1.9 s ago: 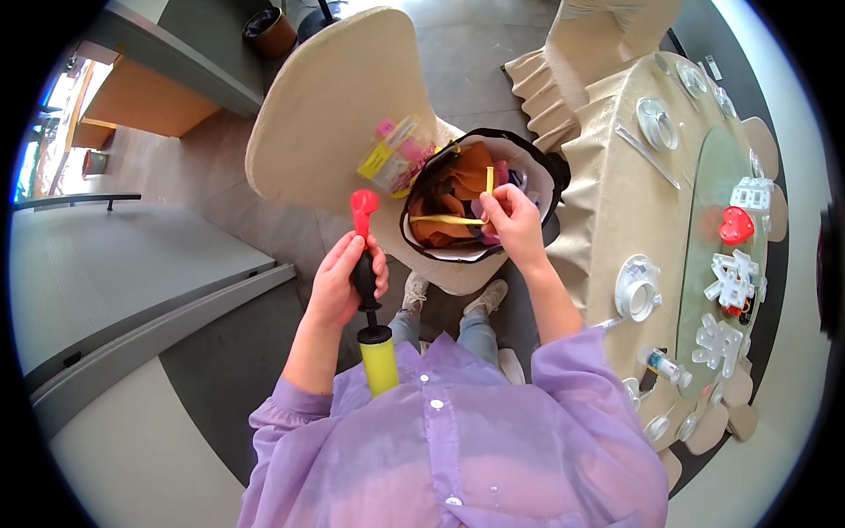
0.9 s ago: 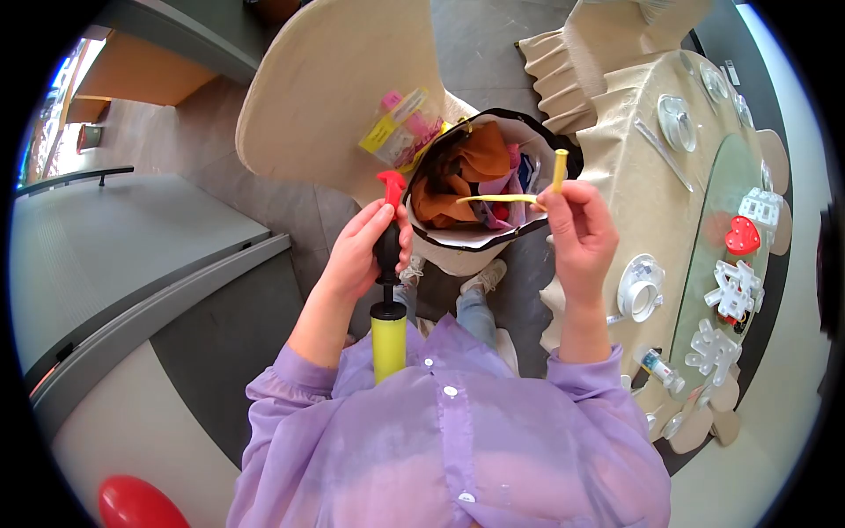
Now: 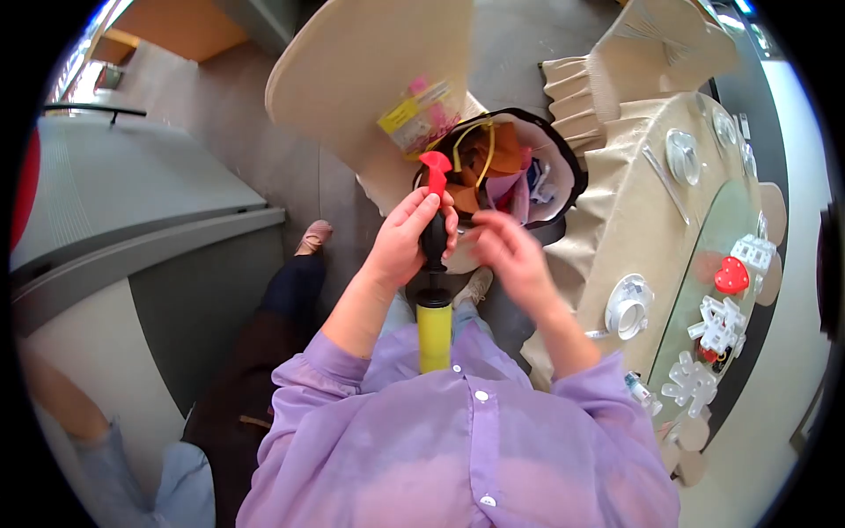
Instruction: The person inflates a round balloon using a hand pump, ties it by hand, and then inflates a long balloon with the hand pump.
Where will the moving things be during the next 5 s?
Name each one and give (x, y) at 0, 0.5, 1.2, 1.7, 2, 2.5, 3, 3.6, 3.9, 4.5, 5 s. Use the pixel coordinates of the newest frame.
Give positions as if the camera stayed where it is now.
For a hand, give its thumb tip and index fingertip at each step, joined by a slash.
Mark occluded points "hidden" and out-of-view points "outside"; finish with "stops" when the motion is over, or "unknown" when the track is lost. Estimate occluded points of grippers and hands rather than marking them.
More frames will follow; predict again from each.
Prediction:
yellow and black hand pump: (434, 301) (555, 345) (571, 338) (605, 349) (607, 329) (602, 366) (611, 359) (602, 354) (609, 333) (596, 373) (613, 356)
round red balloon: (436, 166) (565, 193) (571, 120) (632, 164) (635, 188) (644, 176) (640, 214) (629, 197) (664, 240) (637, 213) (654, 222)
left hand: (433, 196)/(448, 202) (575, 213)/(579, 239) (578, 153)/(579, 174) (634, 199)/(628, 210) (635, 224)/(630, 232) (638, 218)/(633, 223) (645, 240)/(640, 251) (635, 222)/(629, 228) (641, 248)/(635, 257) (624, 228)/(621, 237) (649, 268)/(642, 276)
right hand: (482, 240)/(478, 221) (541, 360)/(531, 347) (571, 403)/(560, 390) (605, 401)/(588, 397) (610, 373)/(594, 369) (605, 411)/(589, 408) (610, 404)/(591, 403) (614, 404)/(593, 403) (612, 376)/(591, 374) (607, 420)/(586, 420) (615, 393)/(594, 393)

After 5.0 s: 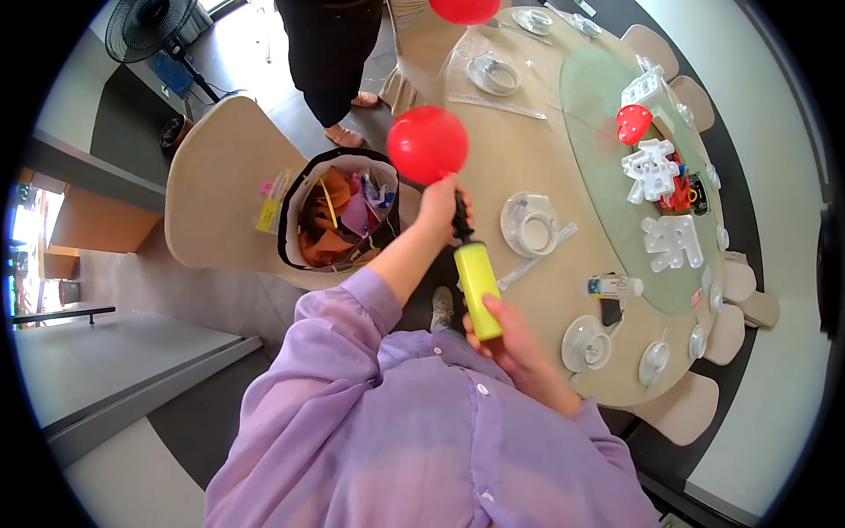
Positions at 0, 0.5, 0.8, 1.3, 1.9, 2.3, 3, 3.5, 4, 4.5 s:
yellow and black hand pump: (474, 269) (486, 262) (498, 270) (495, 266) (495, 285) (486, 272) (495, 263) (494, 287) (486, 275) (496, 254)
round red balloon: (426, 144) (465, 157) (456, 148) (479, 166) (415, 109) (393, 118) (476, 149) (457, 146) (457, 134) (459, 139)
left hand: (460, 178)/(459, 189) (469, 182)/(471, 190) (480, 179)/(481, 190) (478, 174)/(479, 185) (465, 159)/(466, 169) (458, 155)/(459, 162) (467, 164)/(469, 170) (453, 164)/(457, 174) (453, 167)/(456, 174) (473, 169)/(476, 179)
right hand: (489, 297)/(474, 311) (498, 291)/(482, 305) (502, 300)/(486, 311) (504, 291)/(485, 304) (514, 316)/(486, 325) (503, 303)/(482, 319) (508, 305)/(493, 316) (514, 328)/(498, 339) (500, 317)/(485, 327) (504, 291)/(487, 301)

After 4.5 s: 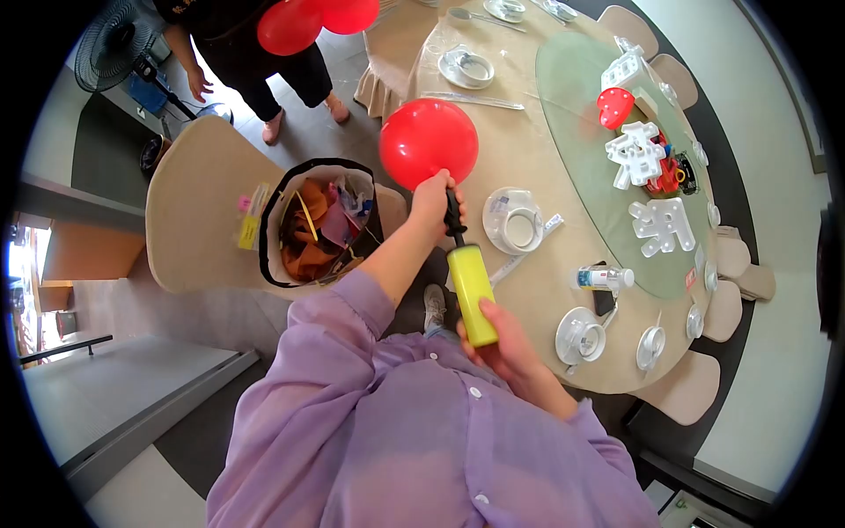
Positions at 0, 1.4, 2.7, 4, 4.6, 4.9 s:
yellow and black hand pump: (467, 272) (320, 337) (368, 273) stops
round red balloon: (429, 143) (498, 93) (388, 205) (350, 243) (363, 335) (360, 333)
left hand: (447, 172)/(450, 183) (387, 303)/(378, 304) (443, 286)/(453, 259) (432, 280)/(438, 278) (424, 299)/(436, 227) (397, 290)/(409, 285)
right hand: (484, 301)/(469, 312) (504, 170)/(493, 183) (430, 261)/(428, 272) (447, 250)/(452, 300) (435, 239)/(440, 246) (390, 234)/(404, 255)

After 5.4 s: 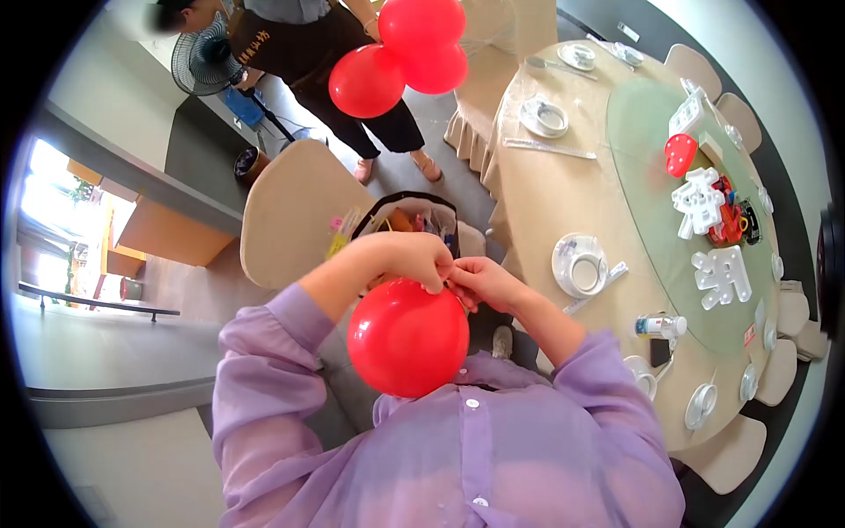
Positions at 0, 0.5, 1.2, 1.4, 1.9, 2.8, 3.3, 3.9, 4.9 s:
round red balloon: (408, 337) (442, 248) (464, 169) (469, 196) (483, 188) (525, 184) (497, 74) (538, 112) hidden
left hand: (434, 289)/(428, 285) (444, 251)/(455, 258) (490, 259)/(505, 228) (499, 264)/(515, 236) (515, 283)/(522, 248) (504, 242)/(511, 235) (457, 129)/(461, 126) (448, 120)/(464, 121) (375, 328)/(373, 324)
right hand: (449, 264)/(452, 282) (465, 249)/(463, 261) (505, 250)/(513, 247) (511, 252)/(516, 247) (523, 257)/(526, 257) (527, 254)/(533, 249) (568, 273)/(566, 271) (552, 276)/(549, 273) (393, 252)/(406, 251)

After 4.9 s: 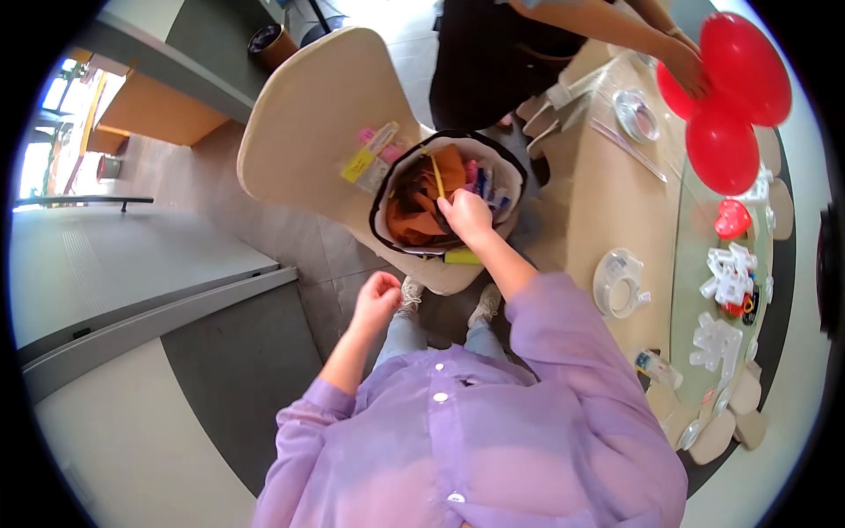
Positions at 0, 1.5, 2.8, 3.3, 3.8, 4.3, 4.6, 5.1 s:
long yellow balloon: (438, 180) (419, 355) (410, 392) (391, 408) (413, 389) (486, 422) (493, 417) (483, 404)
left hand: (399, 291)/(397, 285) (416, 347)/(433, 356) (412, 411)/(413, 412) (386, 409)/(383, 415) (402, 371)/(413, 373) (483, 398)/(490, 401) (471, 394)/(476, 398) (463, 398)/(468, 403)
right hand: (441, 201)/(454, 204) (436, 329)/(433, 320) (457, 355)/(453, 353) (447, 325)/(444, 320) (434, 348)/(432, 347) (501, 376)/(501, 361) (512, 372)/(510, 365) (500, 334)/(497, 324)

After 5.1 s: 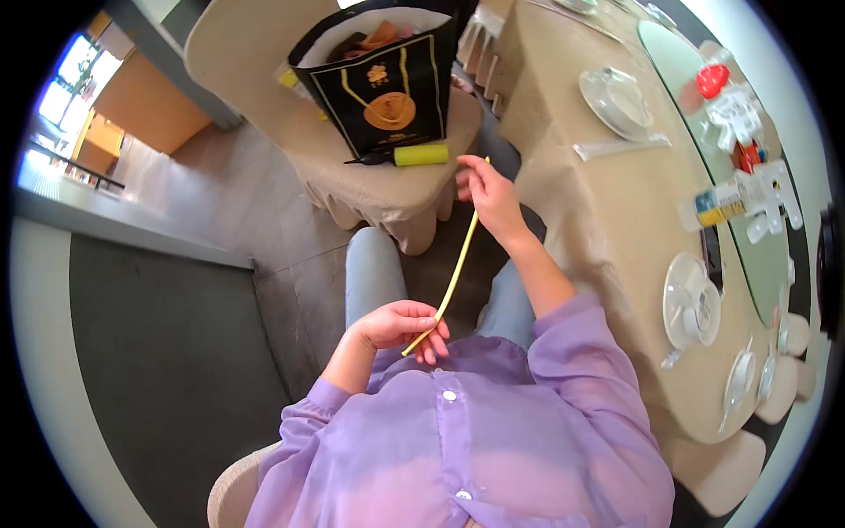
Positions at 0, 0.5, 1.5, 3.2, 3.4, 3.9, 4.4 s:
yellow and black hand pump: (411, 156) (405, 156) (454, 337) (456, 337) (457, 337) stops
long yellow balloon: (458, 267) (369, 232) (366, 233) (370, 232) (377, 233) stops
left hand: (433, 319)/(444, 332) (361, 224)/(374, 213) (366, 232)/(376, 222) (374, 233)/(382, 224) (382, 235)/(391, 226) (388, 242)/(393, 226) (393, 246)/(393, 225)
right hand: (472, 175)/(463, 161) (407, 160)/(404, 150) (443, 357)/(443, 310) (444, 357)/(451, 310) unknown

